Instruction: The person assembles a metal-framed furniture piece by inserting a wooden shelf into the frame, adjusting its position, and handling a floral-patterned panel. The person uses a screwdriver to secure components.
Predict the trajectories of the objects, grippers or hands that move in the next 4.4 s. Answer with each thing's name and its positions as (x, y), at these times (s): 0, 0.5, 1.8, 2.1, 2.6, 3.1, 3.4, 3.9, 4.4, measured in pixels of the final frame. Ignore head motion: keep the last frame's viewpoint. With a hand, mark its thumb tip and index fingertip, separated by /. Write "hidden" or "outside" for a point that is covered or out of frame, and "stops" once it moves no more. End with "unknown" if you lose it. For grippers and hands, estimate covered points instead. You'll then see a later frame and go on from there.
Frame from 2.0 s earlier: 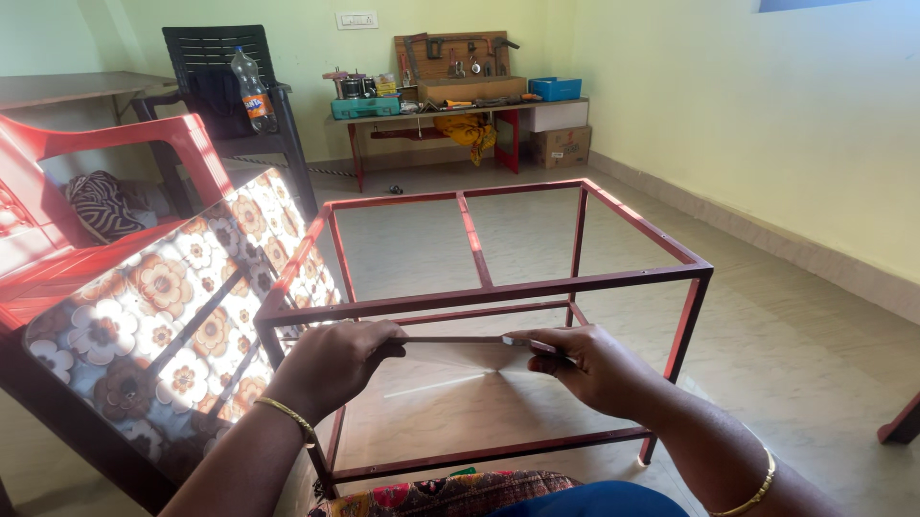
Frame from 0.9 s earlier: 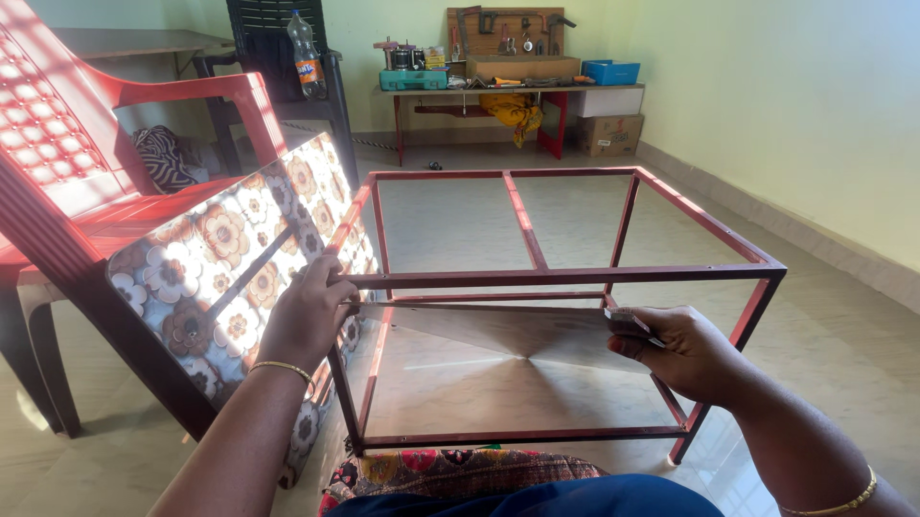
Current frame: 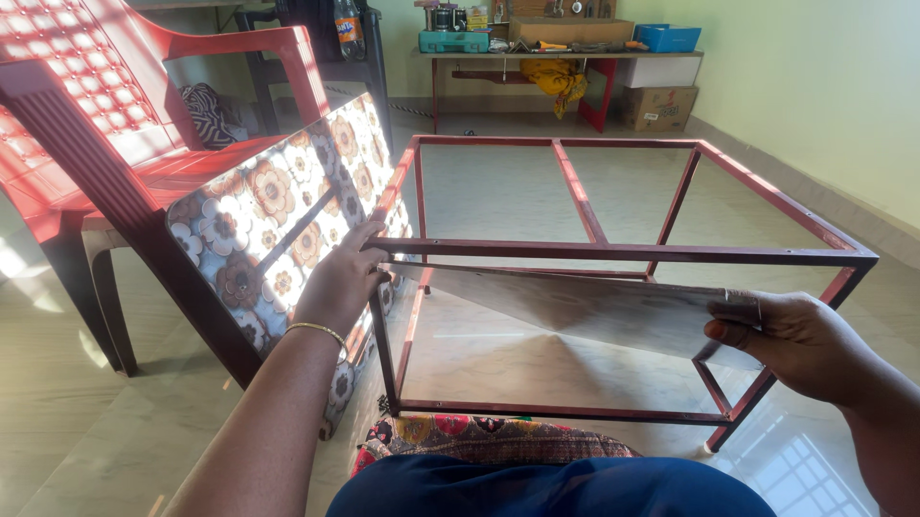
floral shelf panel with notched corners: (561, 304) (563, 303) (588, 291) (605, 310) (611, 311) (541, 305) (566, 310) (557, 290) (541, 286)
left hand: (382, 276)/(384, 261) (387, 263)/(387, 257) (353, 279)/(381, 262) (358, 274)/(385, 253) (381, 269)/(395, 256) (376, 269)/(383, 265) (376, 270)/(385, 265) (369, 261)/(362, 263) (375, 277)/(373, 266)
right hand: (721, 338)/(714, 329) (709, 333)/(687, 278) (495, 278)/(487, 267) (514, 289)/(488, 258) (512, 286)/(498, 268) (584, 346)/(587, 296) (683, 355)/(694, 295) (686, 302)/(690, 285) (683, 317)/(684, 303)

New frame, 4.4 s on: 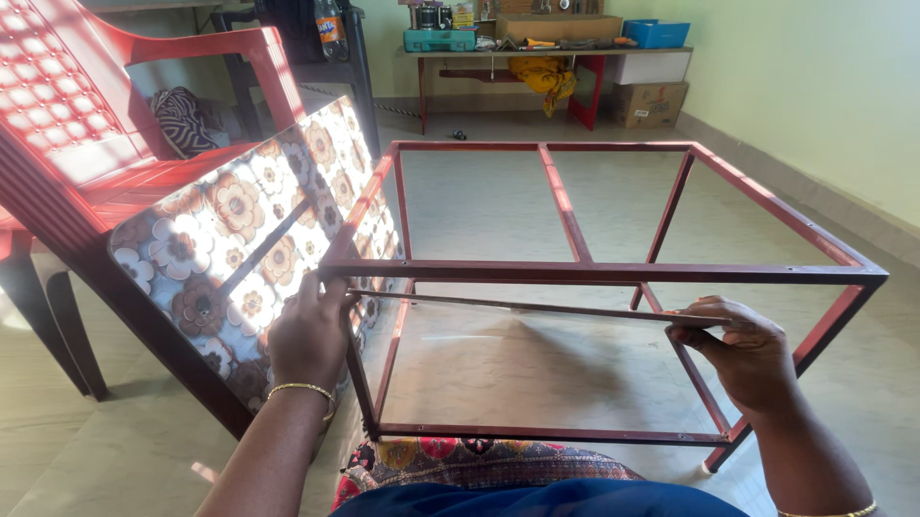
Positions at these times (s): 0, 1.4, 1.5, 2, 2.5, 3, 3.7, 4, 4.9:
floral shelf panel with notched corners: (525, 307) (526, 349) (545, 346) (551, 344) (498, 332) (491, 311) (536, 289) (524, 290) (194, 400)
left hand: (344, 299)/(341, 286) (538, 384)/(528, 299) (537, 355)/(528, 315) (538, 358)/(518, 345) (396, 315)/(403, 287) (379, 295)/(360, 267) (427, 270)/(414, 264) (408, 274)/(388, 268) outside
right hand: (678, 340)/(679, 325) (624, 343)/(635, 326) (619, 336)/(632, 315) (680, 347)/(688, 313) (631, 325)/(640, 296) (600, 284)/(595, 260) (615, 268)/(606, 244) (602, 277)/(600, 254) (354, 301)/(338, 260)

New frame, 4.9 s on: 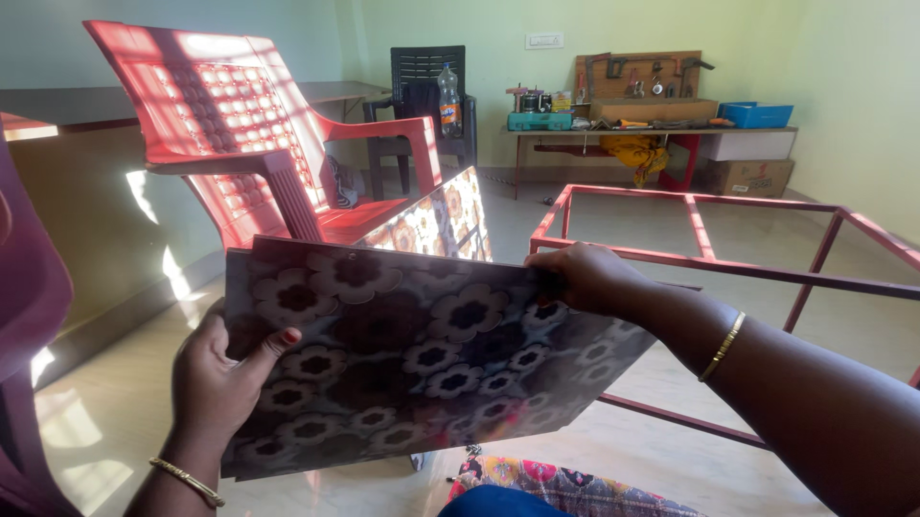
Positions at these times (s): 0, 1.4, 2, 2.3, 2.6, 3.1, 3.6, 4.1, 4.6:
floral shelf panel with notched corners: (431, 356) (357, 398) (370, 409) (374, 420) (374, 415) (381, 423) (369, 419) (367, 418) (392, 380)
left hand: (292, 333)/(261, 305) (228, 441)/(195, 431) (246, 489)/(216, 471) (253, 489)/(244, 477) (254, 482)/(243, 471) (240, 490)/(226, 484) (225, 484)/(186, 485) (236, 493)/(196, 499) (298, 423)/(276, 428)
right hand: (538, 302)/(525, 272) (440, 311)/(432, 312) (439, 327)/(416, 325) (438, 347)/(417, 343) (433, 350)/(413, 346) (477, 346)/(460, 331) (464, 336)/(459, 330) (452, 326)/(452, 328) (472, 292)/(456, 267)

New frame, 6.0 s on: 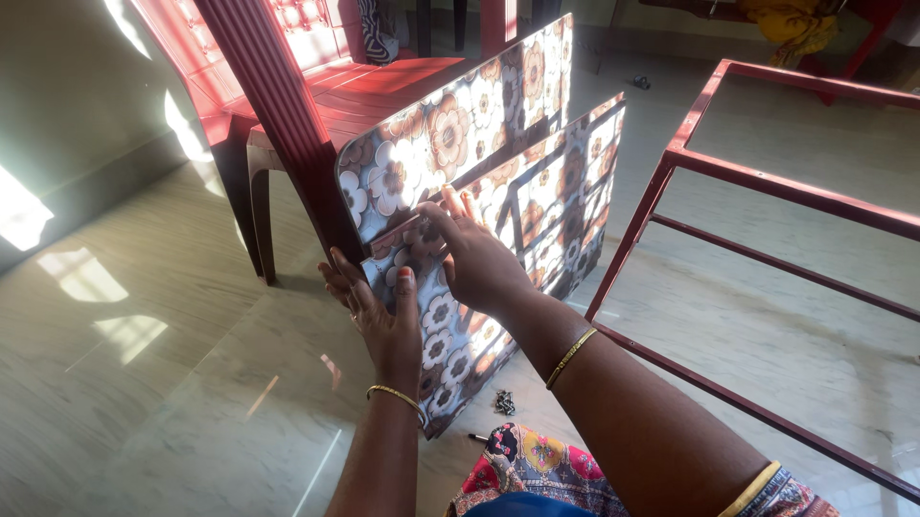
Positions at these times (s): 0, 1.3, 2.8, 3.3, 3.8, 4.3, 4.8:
floral shelf panel with notched corners: (503, 266) (471, 279) (491, 261) (481, 266) (488, 261) (502, 257) (491, 259)
left hand: (405, 270)/(330, 252) (380, 288)/(352, 258) (398, 276)/(347, 243) (389, 280)/(359, 248) (411, 284)/(353, 248) (400, 280)/(346, 250) (389, 281)/(354, 250)
right hand: (449, 262)/(425, 207) (463, 280)/(457, 220) (431, 256)/(416, 205) (425, 257)/(407, 205) (431, 248)/(432, 210) (419, 258)/(432, 211) (411, 261)/(424, 201)

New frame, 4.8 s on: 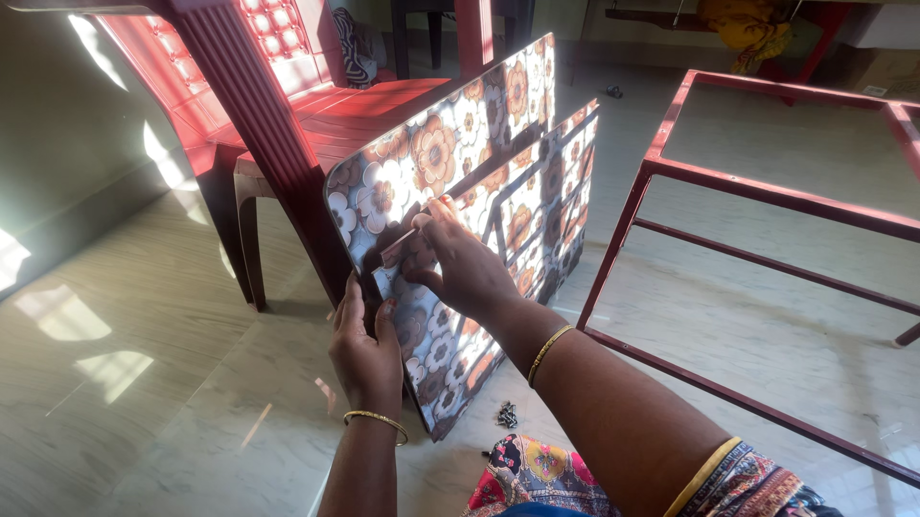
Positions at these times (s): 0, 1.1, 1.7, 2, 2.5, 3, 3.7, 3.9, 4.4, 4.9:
floral shelf panel with notched corners: (486, 273) (471, 283) (469, 284) (479, 284) stops
red metal table frame: (793, 237) (793, 237) (793, 237) (793, 237) (793, 237) (793, 237) outside outside outside outside
left hand: (387, 301)/(352, 272) (380, 306)/(357, 280) (398, 292)/(334, 257) (450, 281)/(376, 232) (557, 271)/(495, 214) (720, 265)/(682, 190) (734, 251)/(716, 188) (725, 251)/(712, 186) (706, 259)/(698, 192) (722, 297)/(706, 216)
right hand: (408, 279)/(418, 220) (438, 290)/(448, 227) (480, 298)/(496, 230) (526, 299)/(559, 221) (735, 311)/(814, 226) outside outside outside outside outside

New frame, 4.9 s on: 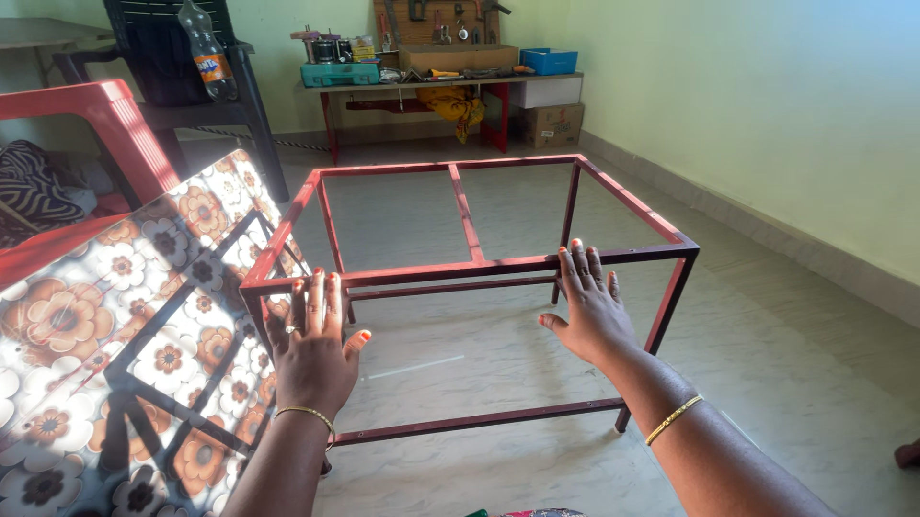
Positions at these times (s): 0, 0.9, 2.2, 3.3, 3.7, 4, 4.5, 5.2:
left hand: (369, 333)/(330, 277) (513, 353)/(479, 289) (438, 420)/(385, 376) (368, 334)/(312, 283) (360, 309)/(338, 282) (386, 312)/(358, 276) (498, 291)/(480, 221) (502, 327)/(478, 257)
right hand: (537, 317)/(566, 247) (641, 349)/(697, 304) (584, 388)/(626, 339) (523, 322)/(555, 248) (557, 301)/(569, 245) (594, 314)/(594, 253) (631, 309)/(646, 237) (646, 309)/(639, 241)

